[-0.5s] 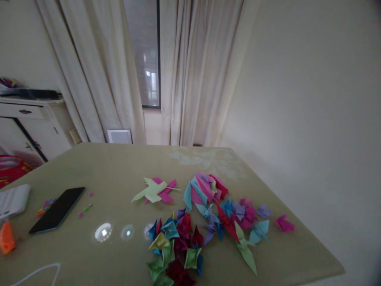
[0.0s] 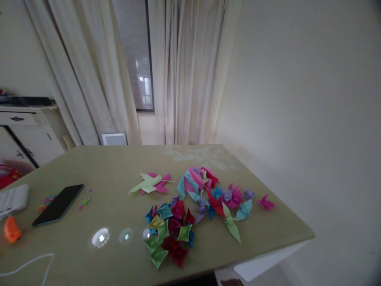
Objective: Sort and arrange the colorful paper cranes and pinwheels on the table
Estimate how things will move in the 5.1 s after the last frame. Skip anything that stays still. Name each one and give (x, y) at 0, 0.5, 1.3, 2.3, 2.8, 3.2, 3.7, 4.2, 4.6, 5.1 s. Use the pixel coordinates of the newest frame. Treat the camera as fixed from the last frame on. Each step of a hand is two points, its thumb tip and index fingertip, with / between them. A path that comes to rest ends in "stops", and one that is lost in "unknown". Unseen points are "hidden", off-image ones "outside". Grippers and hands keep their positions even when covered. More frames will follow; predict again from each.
light green paper pinwheel: (147, 184) (147, 184) (147, 184) (130, 189) (134, 195) (141, 197) (169, 199) (179, 190) (177, 190) (181, 178)
magenta paper pinwheel: (160, 184) (160, 184) (160, 184) hidden hidden (143, 206) (161, 205) (179, 204) (171, 203) (176, 189)
red paper crane: (215, 204) (215, 204) (210, 184) hidden hidden hidden hidden hidden hidden hidden
lavender paper airplane: hidden hidden hidden hidden (158, 181) (148, 179) stops

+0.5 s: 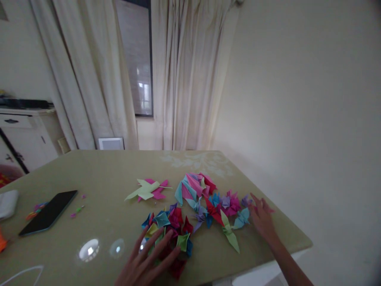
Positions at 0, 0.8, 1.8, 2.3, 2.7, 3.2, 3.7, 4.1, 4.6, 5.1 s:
light green paper pinwheel: (143, 190) (143, 190) (126, 196) (130, 202) (138, 204) (166, 206) (177, 197) (175, 197) (179, 184) (169, 187)
magenta paper pinwheel: (158, 191) (158, 191) hidden hidden (139, 214) (158, 213) (176, 212) (168, 210) (173, 195) (159, 195)
red paper crane: (214, 211) (208, 191) hidden hidden hidden hidden hidden hidden hidden hidden
lavender paper airplane: hidden hidden hidden (156, 187) (146, 185) stops
left hand: (166, 272)/(177, 250) (203, 248)/(213, 218) (159, 196)/(157, 185) (163, 206)/(168, 200) (140, 211)/(142, 194) (180, 251)/(183, 212) (176, 190)/(174, 182) (162, 173)/(161, 166) (155, 197)/(156, 189) (141, 193)/(144, 185)

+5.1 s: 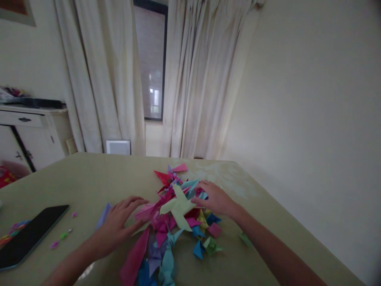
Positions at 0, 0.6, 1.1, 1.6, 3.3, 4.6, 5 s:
light green paper pinwheel: (179, 207) (189, 214) (189, 214) (189, 214) (176, 196) (151, 177) (151, 177)
magenta paper pinwheel: (167, 222) (185, 241) (185, 241) (185, 241) hidden hidden hidden
red paper crane: hidden hidden hidden hidden hidden (191, 252) (202, 231)
magenta paper crane: hidden hidden hidden hidden hidden (176, 227) (193, 222)
red paper airplane: (164, 177) (162, 177) (134, 220) hidden (157, 249) hidden hidden
lavender paper airplane: (104, 215) (130, 214) hidden hidden hidden hidden (165, 207)
pink paper airplane: hidden hidden hidden hidden (156, 201) hidden (144, 213)
left hand: (145, 217)/(149, 204) (137, 279)/(145, 221) (155, 273)/(164, 239) (164, 222)/(162, 198) (227, 253)/(223, 221) outside/(191, 257) (183, 244)/(199, 228)
right hand: (190, 201)/(194, 192) (157, 179)/(163, 175) (152, 198)/(151, 187) (206, 198)/(207, 187) (184, 196)/(177, 188) unknown

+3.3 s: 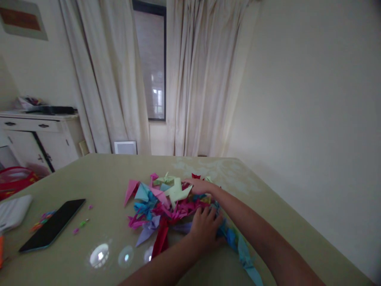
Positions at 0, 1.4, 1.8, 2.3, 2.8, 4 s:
light green paper pinwheel: (178, 191) (152, 174) stops
red paper crane: hidden (193, 240) (202, 223) (171, 208) (186, 209) (261, 237)
magenta paper crane: hidden (177, 218) (194, 214) (179, 200) (179, 200) (187, 205)
red paper airplane: (161, 237) hidden hidden hidden (140, 229) (140, 229)
pink paper airplane: (160, 195) hidden (149, 206) (134, 204) stops
left hand: (226, 243)/(222, 214) (184, 269)/(191, 244) (185, 234)/(199, 220) (162, 210)/(167, 195) (177, 213)/(180, 206) (178, 204)/(184, 204)

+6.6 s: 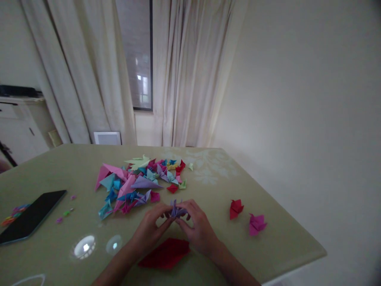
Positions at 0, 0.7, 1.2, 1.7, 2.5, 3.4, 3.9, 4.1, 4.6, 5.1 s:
red paper crane: (236, 209) (236, 209) (236, 209) (236, 209) (236, 208) (222, 201) stops
magenta paper crane: (257, 224) (257, 224) (257, 224) (257, 224) (261, 221) (234, 204) stops
lavender paper crane: (175, 211) (214, 190) (221, 193) stops
lavender paper crane: (142, 199) (147, 198) (139, 196) (173, 208) (207, 205) stops
small magenta origami: (155, 197) (155, 197) (155, 197) (155, 197) hidden (161, 207) (161, 205) (160, 203) (167, 206) (178, 196)
small red origami: (173, 188) (173, 188) (173, 188) (173, 188) (173, 188) (173, 188) (165, 190) (165, 196) (172, 199) (197, 187)
small green origami: (183, 185) (183, 185) (183, 185) (183, 185) (183, 185) hidden hidden hidden (178, 186) (195, 174)
left hand: (172, 216)/(175, 213) (154, 199)/(153, 190) (147, 192)/(149, 191) (167, 206)/(167, 205) (154, 205)/(160, 197) (160, 209)/(163, 207) (162, 208)/(162, 196) (160, 206)/(161, 197) (167, 211)/(173, 196) (193, 194)/(195, 188)
right hand: (177, 220)/(173, 209) (212, 194)/(210, 192) (198, 197)/(199, 190) (168, 219)/(169, 202) (234, 217)/(233, 209) (176, 191)/(174, 185) (168, 193)/(168, 191) (177, 184)/(175, 183) (184, 191)/(182, 187) (201, 173)/(197, 174)

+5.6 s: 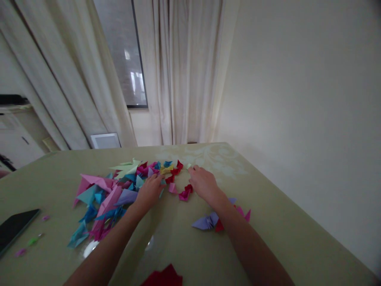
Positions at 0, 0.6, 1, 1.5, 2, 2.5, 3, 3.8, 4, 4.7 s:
light blue paper crane: (161, 188) (184, 184) (250, 226) (236, 250) stops
small pink origami: (173, 188) (173, 188) (173, 188) (168, 187) (184, 201) (204, 197) stops
small red origami: (170, 180) (170, 180) (170, 180) (170, 180) (170, 180) (173, 182) (184, 188) (200, 188) stops
small red origami: hidden hidden (174, 172) (174, 172) (174, 172) (174, 172) (174, 172) (178, 175) (172, 184) (190, 211)
small pale green origami: (189, 167) (189, 167) (189, 167) (189, 167) (189, 167) (189, 167) (189, 167) (190, 167) (188, 168) (211, 176)
left hand: (162, 183)/(165, 178) (182, 182)/(181, 182) (164, 185)/(174, 179) (168, 188)/(171, 187) (176, 196)/(181, 189) (166, 185)/(173, 182) (176, 188)/(179, 189) (174, 180)/(179, 177) (169, 189)/(173, 187) (178, 175)/(186, 167)
right hand: (193, 176)/(189, 174) (181, 186)/(179, 180) (251, 220)/(253, 223) (249, 240)/(246, 235) (193, 199)/(192, 201) (207, 189)/(202, 185) (183, 190)/(181, 189) (192, 169)/(191, 163) (185, 170)/(186, 165) (211, 183)/(205, 175)

